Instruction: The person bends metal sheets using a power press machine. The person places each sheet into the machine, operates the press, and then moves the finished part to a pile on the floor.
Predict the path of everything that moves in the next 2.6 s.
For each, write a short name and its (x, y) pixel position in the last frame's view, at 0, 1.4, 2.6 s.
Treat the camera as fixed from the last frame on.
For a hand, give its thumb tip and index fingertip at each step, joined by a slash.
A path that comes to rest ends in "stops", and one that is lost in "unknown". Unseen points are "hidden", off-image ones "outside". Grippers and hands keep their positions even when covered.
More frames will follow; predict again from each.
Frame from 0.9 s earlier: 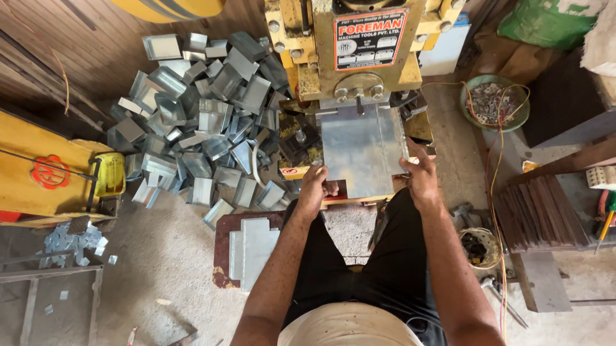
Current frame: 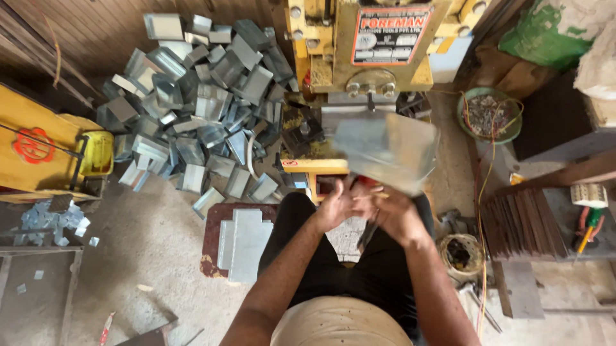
notched galvanized metal sheet: (387, 152) (374, 127) (360, 136)
left hand: (339, 180)/(362, 163) (309, 153)/(325, 159) (328, 166)/(327, 165)
right hand: (382, 200)/(371, 187) (432, 144)/(391, 149) (366, 165)/(359, 170)

